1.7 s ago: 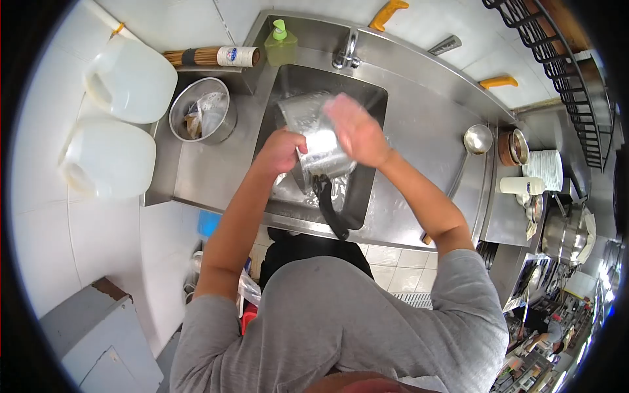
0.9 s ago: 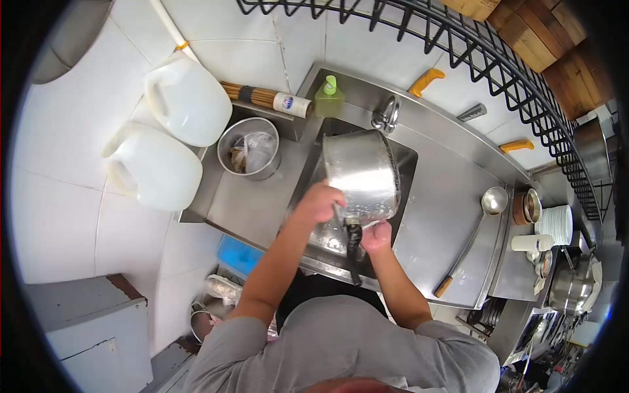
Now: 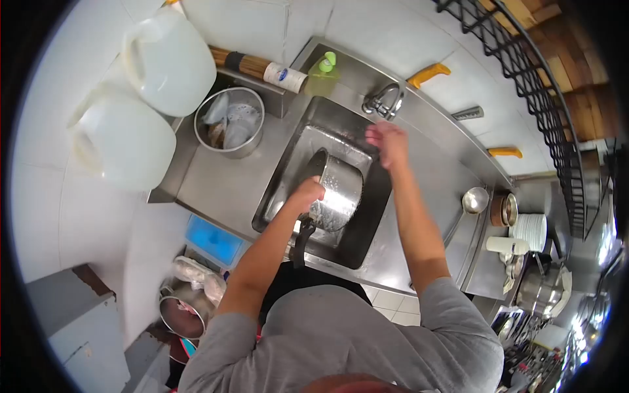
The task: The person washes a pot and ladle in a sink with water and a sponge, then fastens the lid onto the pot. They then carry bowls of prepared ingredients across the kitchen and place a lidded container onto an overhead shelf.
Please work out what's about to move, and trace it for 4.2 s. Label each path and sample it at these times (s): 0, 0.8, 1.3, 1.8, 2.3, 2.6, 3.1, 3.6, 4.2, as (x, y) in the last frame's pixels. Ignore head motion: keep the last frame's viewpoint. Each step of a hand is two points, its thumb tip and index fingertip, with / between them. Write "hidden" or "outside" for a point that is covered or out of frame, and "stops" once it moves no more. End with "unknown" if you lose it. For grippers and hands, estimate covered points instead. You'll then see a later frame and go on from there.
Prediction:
steel pressure cooker pot with black handle: (332, 192) (336, 166) (339, 165) (346, 175) (339, 175) (331, 180) (331, 180) (336, 185) (343, 185)
green scouring sponge: (305, 185) (223, 130) stops
left hand: (323, 197)/(328, 189) (337, 174)/(336, 174) (344, 167)/(343, 162) (342, 160)/(341, 158) (337, 133)/(339, 135) (346, 144)/(382, 155) (371, 130)/(381, 134) (346, 141)/(342, 145) (354, 124)/(364, 128)
right hand: (379, 121)/(375, 122) (388, 110)/(383, 106) (359, 137)/(360, 139) (349, 142)/(342, 146) (359, 137)/(343, 140) (342, 100)/(328, 101) (370, 133)/(367, 136) (359, 140)/(351, 140) (370, 121)/(356, 122)

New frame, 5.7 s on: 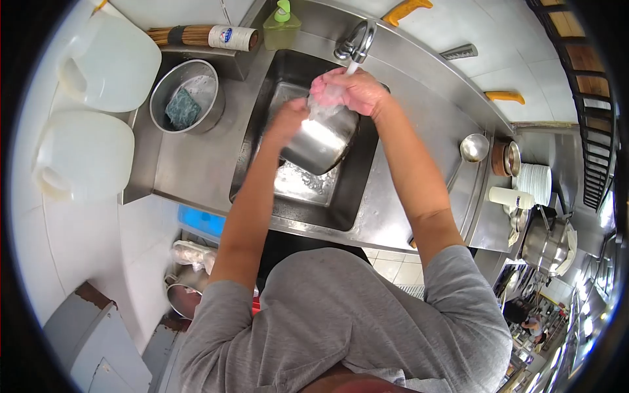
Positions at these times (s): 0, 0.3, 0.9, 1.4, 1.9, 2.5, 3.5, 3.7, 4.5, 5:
steel pressure cooker pot with black handle: (319, 136) (312, 134) (315, 130) (315, 130) (315, 130) (320, 119) (294, 136) (299, 129) (315, 137) (325, 131)
left hand: (310, 111)/(313, 111) (352, 146)/(345, 140) (310, 71)/(334, 71) (292, 110)/(297, 110) (290, 131)/(271, 125) (309, 156)/(307, 155) (274, 190)/(271, 175) (277, 183)/(273, 175) (279, 186)/(275, 166) (297, 163)/(297, 159)
right hand: (328, 73)/(321, 80) (317, 97)/(318, 102) (330, 60)/(313, 65) (318, 97)/(312, 101) (326, 94)/(318, 99) (321, 91)/(316, 93) (335, 166)/(328, 146) (340, 136)/(337, 120) (344, 164)/(343, 157) (329, 85)/(323, 88)

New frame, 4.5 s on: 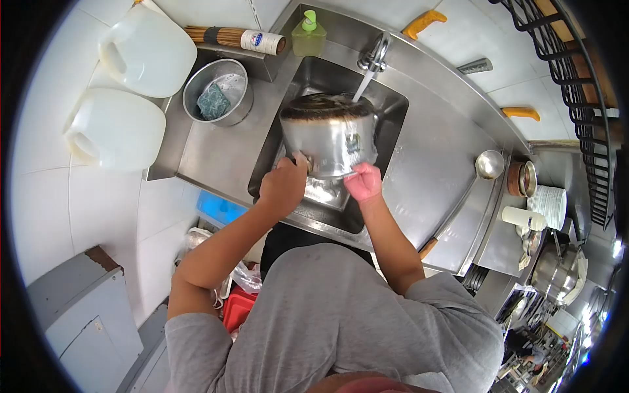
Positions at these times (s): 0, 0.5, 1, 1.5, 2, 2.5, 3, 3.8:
steel pressure cooker pot with black handle: (328, 135) (340, 132) (342, 125) (342, 125) (342, 125) (329, 127) (338, 133) (321, 142)
left hand: (294, 180)/(293, 162) (314, 163)/(315, 159) (320, 114)/(320, 119) (357, 111)/(399, 135) (374, 101)/(376, 101) (329, 163)/(327, 145) (335, 132)/(339, 128) (273, 141)/(279, 141)
right hand: (358, 167)/(357, 160) (349, 92)/(343, 95) (357, 91)/(346, 96) (326, 69)/(321, 76) (358, 88)/(351, 90) (349, 83)/(343, 88) (349, 92)/(339, 95) (413, 126)/(401, 137)

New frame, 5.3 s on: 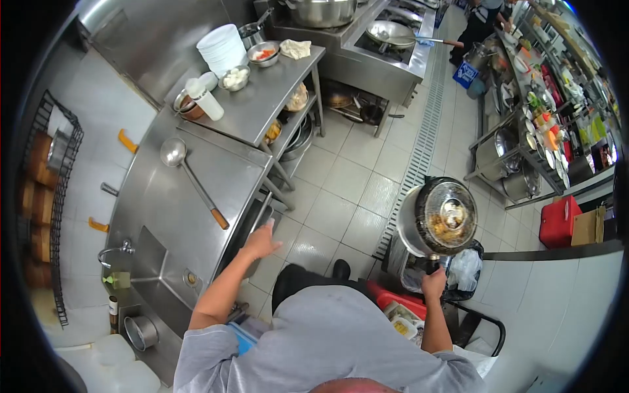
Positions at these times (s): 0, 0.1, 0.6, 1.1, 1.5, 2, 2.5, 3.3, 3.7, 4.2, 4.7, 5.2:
steel pressure cooker pot with black handle: (438, 217) (447, 212) (427, 178) (389, 173) (389, 166) (386, 166) (379, 155) (387, 129) (387, 95) (276, 61) (243, 77) (240, 80)
pressure cooker lid with black handle: hidden hidden hidden hidden hidden hidden (269, 108) (319, 98) (302, 94) (158, 156) (169, 140) (178, 79)
left hand: (280, 244)/(270, 219) (284, 237)/(272, 217) (308, 157)/(306, 162) (290, 114)/(283, 117) (292, 114)/(281, 115) (272, 112)/(272, 112) (272, 108)/(271, 105) (319, 140)/(320, 135) (315, 165)/(325, 153) (252, 216)/(245, 194) (271, 189)/(260, 171) (271, 128)/(265, 110)
right hand: (427, 273)/(436, 268) (433, 266)/(443, 263) (411, 219)/(419, 217) (388, 203)/(393, 200) (390, 197)/(394, 193) (389, 196)/(393, 193) (386, 187)/(390, 184) (396, 180)/(400, 179) (405, 158)/(406, 154) (318, 105)/(313, 107) (275, 90)/(280, 99) (288, 69)/(286, 76)

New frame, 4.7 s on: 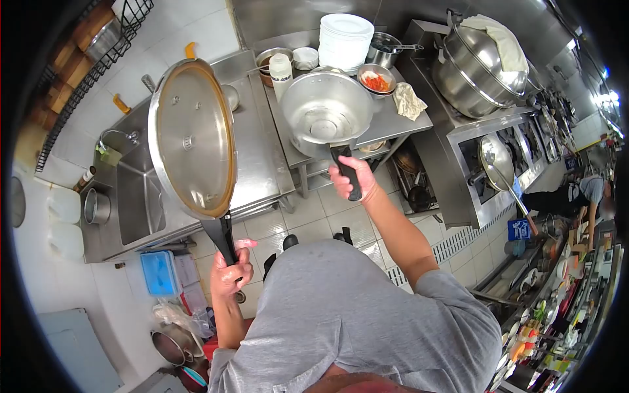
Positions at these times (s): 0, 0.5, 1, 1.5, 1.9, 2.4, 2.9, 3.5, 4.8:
steel pressure cooker pot with black handle: (326, 111) (322, 109) (322, 109) (315, 124) (315, 129) (315, 126) (337, 112) (381, 108) (331, 123)
pressure cooker lid with black handle: (193, 140) (240, 79) (437, 65) (327, 97) (315, 109) (316, 104) (410, 107) (481, 152) (336, 102)
left hand: (248, 270)/(252, 245) (284, 234)/(296, 206) (373, 221)/(374, 210) (361, 168)/(367, 167) (353, 172)/(359, 169) (339, 170)/(351, 171) (322, 192)/(323, 181) (311, 170)/(308, 149) (331, 168)/(343, 165)
right hand: (342, 156)/(338, 171) (364, 165)/(361, 161) (401, 158)/(400, 138) (392, 132)/(389, 104) (377, 125)/(370, 105) (372, 130)/(373, 115) (399, 166)/(412, 158) (435, 196)/(443, 196) (367, 156)/(382, 141)

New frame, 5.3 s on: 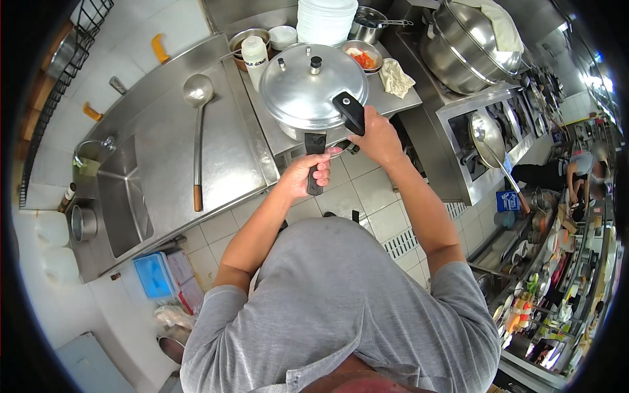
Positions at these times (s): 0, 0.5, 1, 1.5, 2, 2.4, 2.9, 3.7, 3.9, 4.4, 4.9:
steel pressure cooker pot with black handle: (313, 110) (316, 110) (310, 113) (315, 111) (311, 111) (315, 111) (312, 111) (314, 112) (313, 113) (315, 114) (402, 178)
pressure cooker lid with black handle: (313, 85) (320, 85) (312, 88) (321, 85) (312, 89) (318, 87) (316, 87) (314, 88) (314, 88) (322, 91) (403, 170)
left hand: (327, 157)/(339, 151) (327, 155)/(340, 150) (328, 157)/(339, 150) (325, 156)/(337, 150) (325, 153)/(337, 149) (328, 155)/(339, 151) (327, 156)/(338, 152) (308, 130)/(342, 139) (308, 132)/(347, 140) (307, 168)/(315, 181) (314, 193)/(314, 197)
right hand: (353, 138)/(368, 117) (350, 139)/(366, 125) (347, 138)/(363, 122) (356, 136)/(370, 119) (357, 130)/(367, 114) (347, 142)/(362, 131) (344, 139)/(360, 128) (323, 143)/(341, 135) (321, 154)/(346, 129) (321, 165)/(327, 165) (411, 250)/(414, 242)

